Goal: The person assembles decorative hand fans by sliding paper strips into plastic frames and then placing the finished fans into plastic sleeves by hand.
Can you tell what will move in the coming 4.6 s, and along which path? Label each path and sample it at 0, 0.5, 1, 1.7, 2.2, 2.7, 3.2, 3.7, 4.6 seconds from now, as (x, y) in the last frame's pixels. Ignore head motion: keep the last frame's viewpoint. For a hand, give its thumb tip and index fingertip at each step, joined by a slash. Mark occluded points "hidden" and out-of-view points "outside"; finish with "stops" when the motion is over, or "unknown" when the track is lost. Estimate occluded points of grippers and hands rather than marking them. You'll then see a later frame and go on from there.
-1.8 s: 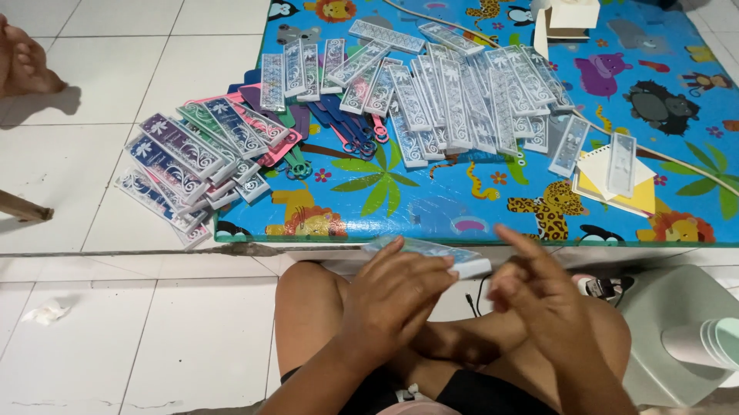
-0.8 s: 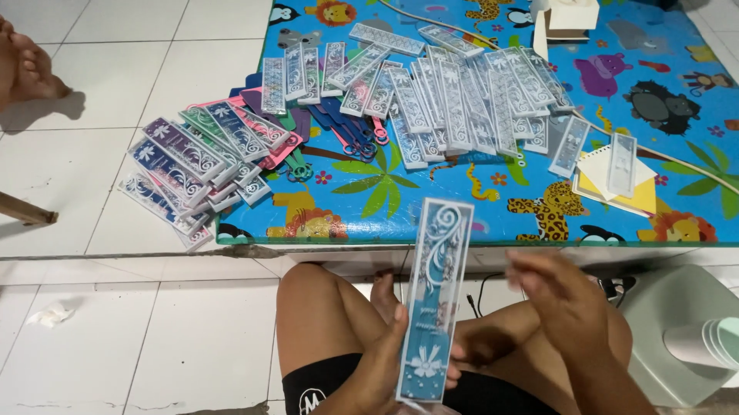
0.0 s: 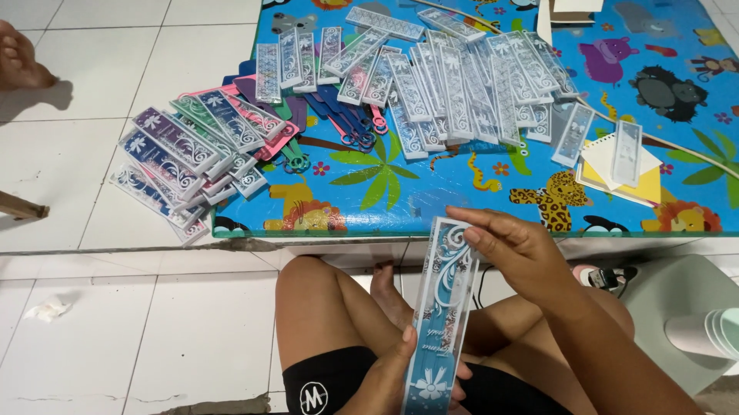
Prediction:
patterned clear box with blue fan: (441, 317) (391, 266) (390, 249) (208, 129) (214, 121) stops
clear box with white floral pattern: (408, 124) (408, 124) (408, 124) (408, 124) (408, 124) (406, 126) (398, 167) (407, 265) (385, 264)
left hand: (412, 323)/(463, 361) (360, 273)/(410, 267) (370, 244)/(414, 242) (240, 141)/(186, 138) (232, 141)/(196, 122) (385, 312)/(386, 291) (384, 315)/(378, 288) (457, 297)/(434, 226) (440, 286)/(420, 246)
right hand: (470, 236)/(452, 213) (468, 259)/(467, 217) (432, 317)/(416, 302) (474, 299)/(464, 280) (481, 289)/(468, 278) (424, 186)/(415, 173) (429, 202)/(421, 183) (463, 270)/(457, 252) (455, 268)/(454, 261)

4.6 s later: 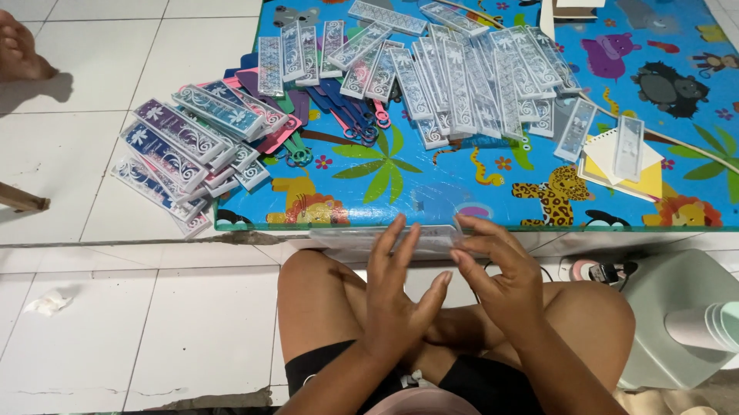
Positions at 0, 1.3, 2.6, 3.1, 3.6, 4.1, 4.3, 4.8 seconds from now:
clear box with white floral pattern: (387, 242) (393, 202) (374, 185) (399, 199) (393, 187) (390, 189) (388, 189) (380, 182)
left hand: (440, 273)/(420, 232) (375, 206)/(433, 205) (371, 200)/(428, 190) (383, 196)/(437, 203) (381, 186)/(438, 194) (381, 187)/(436, 194) (380, 186)/(436, 193) (373, 185)/(430, 189)
right hand: (455, 255)/(453, 248) (454, 291)/(447, 283) (439, 269)/(432, 263) (429, 273)/(443, 267) (441, 260)/(453, 264) (451, 255)/(454, 260) (450, 253)/(454, 260) (443, 254)/(454, 257)

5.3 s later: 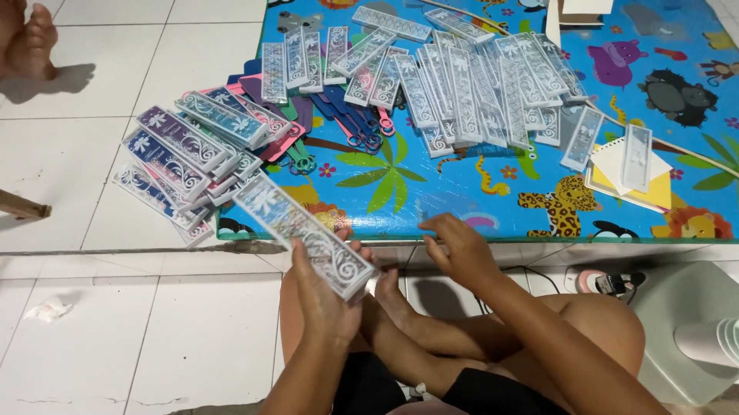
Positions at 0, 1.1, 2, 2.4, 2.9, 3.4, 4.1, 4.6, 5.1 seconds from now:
clear box with white floral pattern: (305, 235) (290, 269) (328, 269) (325, 270) (324, 270) (322, 271) (334, 259) (362, 225) (391, 230)
green folding fan: (296, 153) (372, 167) (393, 177) (393, 177) (393, 177) (393, 177) (404, 198) (446, 249) (451, 290)
left hand: (294, 242)/(336, 228) (282, 274)/(321, 263) (318, 273)/(366, 267) (317, 275)/(366, 269) (315, 276)/(355, 267) (312, 277)/(360, 270) (326, 264)/(372, 259) (359, 238)/(392, 220) (390, 248)/(424, 237)
right hand: (427, 239)/(420, 229) (413, 215)/(407, 198) (514, 244)/(506, 231) (484, 248)/(479, 238) (476, 251)/(470, 238) (450, 219)/(443, 202) (447, 251)/(439, 235) (498, 310)/(494, 292) (481, 315)/(470, 299)

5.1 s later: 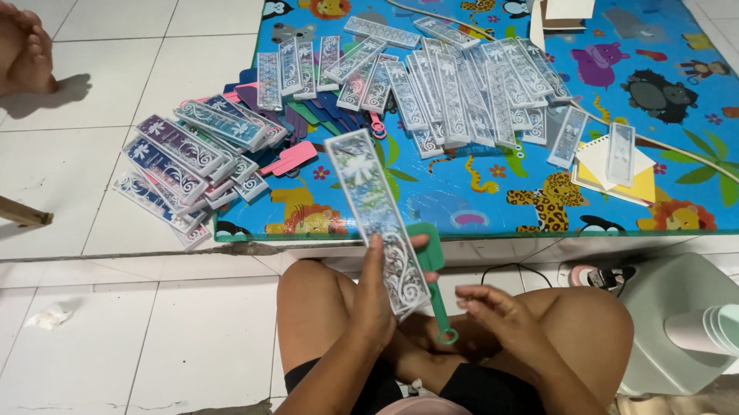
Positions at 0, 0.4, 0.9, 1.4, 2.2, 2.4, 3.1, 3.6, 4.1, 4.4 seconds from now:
clear box with white floral pattern: (378, 222) (419, 227) (388, 190) (340, 185) (347, 173) (348, 175) (400, 210) (404, 212) (426, 239) (429, 233)
green folding fan: (434, 277) (455, 293) (438, 249) (469, 254) (448, 286) (446, 292) (435, 273) (435, 270) (433, 250) (426, 225)
left hand: (376, 239)/(410, 229) (412, 239)/(450, 250) (382, 201)/(407, 192) (336, 186)/(382, 180) (340, 179)/(392, 175) (350, 183)/(398, 179) (402, 221)/(442, 225) (407, 219)/(448, 224) (431, 244)/(470, 251) (438, 241)/(473, 251)
right hand: (469, 306)/(459, 291) (459, 241)/(451, 234) (458, 273)/(446, 250) (487, 327)/(486, 285) (496, 351)/(479, 309) (491, 351)/(477, 310) (461, 336)/(453, 295) (484, 390)/(483, 344) (464, 350)/(504, 313) (466, 320)/(483, 297)

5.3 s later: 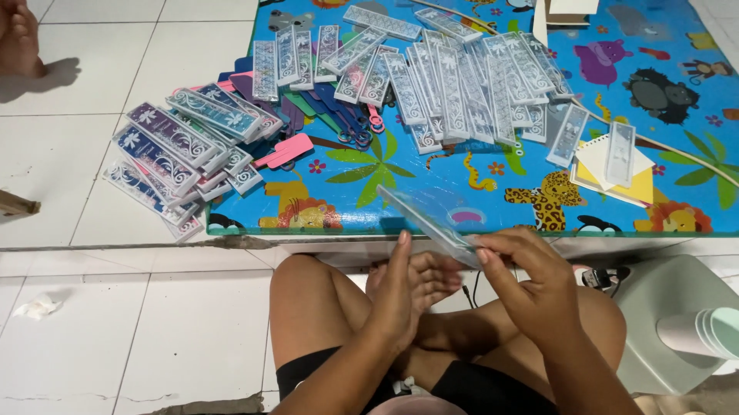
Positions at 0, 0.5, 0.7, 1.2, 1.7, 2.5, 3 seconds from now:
clear box with white floral pattern: (431, 228) (417, 278) (427, 279) (445, 280) (448, 281) (448, 248) (441, 210)
green folding fan: (431, 228) (415, 279) (423, 281) (442, 282) (444, 282) (440, 248) (441, 199)
left hand: (405, 235)/(449, 260) (472, 294)/(463, 269) (467, 289)/(462, 257) (475, 290)/(457, 261) (471, 288)/(444, 263) (413, 251)/(392, 224) (416, 229)/(458, 231)
right hand: (482, 256)/(472, 240) (484, 265)/(484, 255) (489, 263)/(470, 260) (481, 270)/(469, 257) (482, 274)/(465, 262) (488, 267)/(478, 258) (456, 307)/(449, 300)

